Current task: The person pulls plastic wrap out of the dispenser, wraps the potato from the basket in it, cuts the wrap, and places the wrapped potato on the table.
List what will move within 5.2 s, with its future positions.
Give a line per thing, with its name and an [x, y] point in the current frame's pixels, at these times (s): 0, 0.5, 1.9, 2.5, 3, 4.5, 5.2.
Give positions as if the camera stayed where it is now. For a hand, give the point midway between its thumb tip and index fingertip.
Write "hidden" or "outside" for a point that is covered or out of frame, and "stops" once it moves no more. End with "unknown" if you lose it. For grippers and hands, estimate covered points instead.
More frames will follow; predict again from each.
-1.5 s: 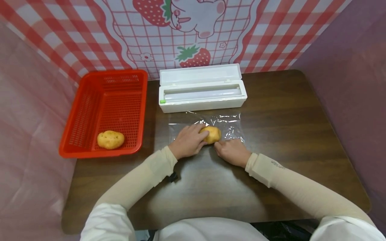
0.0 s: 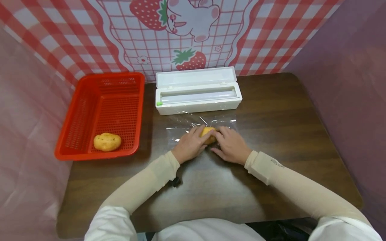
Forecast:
yellow potato: [209, 135] [207, 135] [204, 129] [202, 128] [201, 126] [205, 119] [205, 121]
clear plastic wrap sheet: [203, 125] [201, 124] [202, 121] [204, 122] [203, 120] [201, 119] [172, 125]
left hand: [214, 139] [212, 140] [208, 126] [207, 123] [207, 122] [206, 120] [204, 119]
right hand: [215, 140] [213, 136] [215, 121] [210, 129] [209, 126] [207, 118] [188, 102]

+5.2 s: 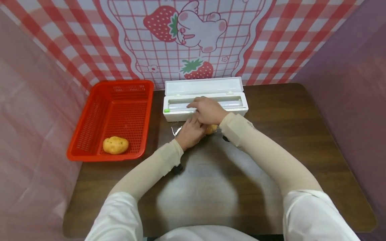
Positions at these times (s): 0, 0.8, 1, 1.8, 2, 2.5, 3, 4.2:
clear plastic wrap sheet: [178, 131] hidden hidden hidden hidden hidden [218, 120] [205, 123]
left hand: [210, 127] [212, 127] [212, 127] [212, 125] [211, 125] [207, 127] [209, 124] [193, 111]
right hand: [195, 110] [178, 112] [180, 112] [186, 111] [187, 111] [191, 110] stops

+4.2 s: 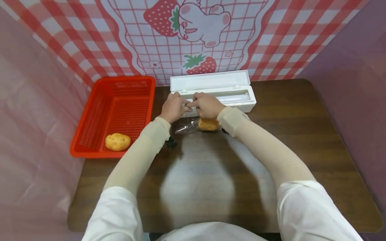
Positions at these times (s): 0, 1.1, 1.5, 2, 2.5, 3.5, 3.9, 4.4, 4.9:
yellow potato: [209, 124] [209, 124] [209, 124] [209, 124] [209, 124] [209, 124] [210, 141] [209, 136] [211, 135]
clear plastic wrap sheet: [196, 125] [196, 125] [196, 125] [196, 125] [196, 125] [196, 125] [208, 126] [214, 124] [213, 125]
left hand: [195, 107] [192, 111] [192, 111] [192, 111] [192, 111] [189, 104] [182, 100] [198, 126] [213, 136]
right hand: [196, 106] [216, 106] [231, 104] [247, 102] [259, 102] [241, 102] [217, 143] [214, 136] [217, 135]

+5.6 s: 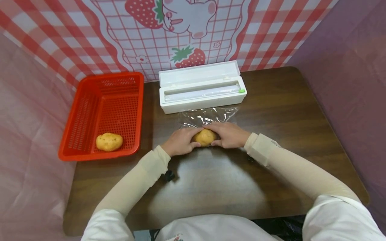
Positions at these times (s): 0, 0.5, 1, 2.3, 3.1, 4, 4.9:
yellow potato: [205, 137] [204, 143] [204, 144] [205, 130] [206, 127] [199, 129] [197, 123]
clear plastic wrap sheet: [207, 123] [205, 133] [205, 138] [207, 130] [206, 128] [201, 131] [201, 129]
left hand: [206, 136] [205, 141] [205, 139] [210, 129] [200, 128] [201, 120] [201, 115]
right hand: [210, 135] [211, 140] [211, 140] [208, 128] [212, 127] [207, 130] [203, 147]

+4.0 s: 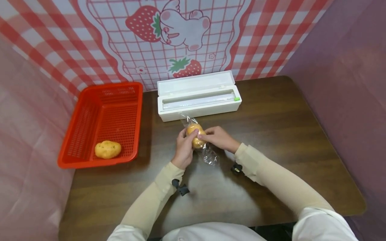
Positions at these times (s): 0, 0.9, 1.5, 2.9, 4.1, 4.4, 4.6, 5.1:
yellow potato: [196, 136] [194, 130] [200, 139] [198, 141] [202, 144] [206, 147] [207, 149] [208, 141]
clear plastic wrap sheet: [197, 137] [196, 135] [200, 134] [197, 137] [202, 147] [205, 150] [207, 152] [208, 146]
left hand: [198, 127] [198, 122] [206, 133] [203, 136] [204, 143] [205, 144] [206, 144] [204, 140]
right hand: [203, 137] [200, 154] [205, 154] [205, 135] [210, 138] [208, 134] stops

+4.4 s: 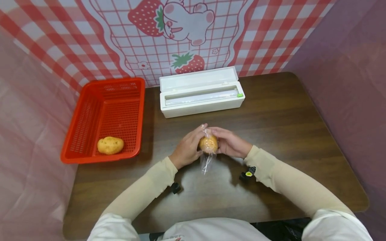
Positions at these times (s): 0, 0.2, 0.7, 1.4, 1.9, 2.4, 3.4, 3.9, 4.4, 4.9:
yellow potato: [209, 143] [209, 145] [210, 138] [210, 137] [206, 139] [207, 136] [207, 134] [208, 137] [208, 139] [209, 135]
clear plastic wrap sheet: [208, 147] [209, 149] [210, 142] [210, 141] [206, 144] [207, 140] [206, 136] [207, 136] [207, 139] [208, 135]
left hand: [208, 140] [209, 140] [207, 137] [206, 133] [203, 134] [204, 131] [204, 132] [206, 134] [206, 135] [206, 130]

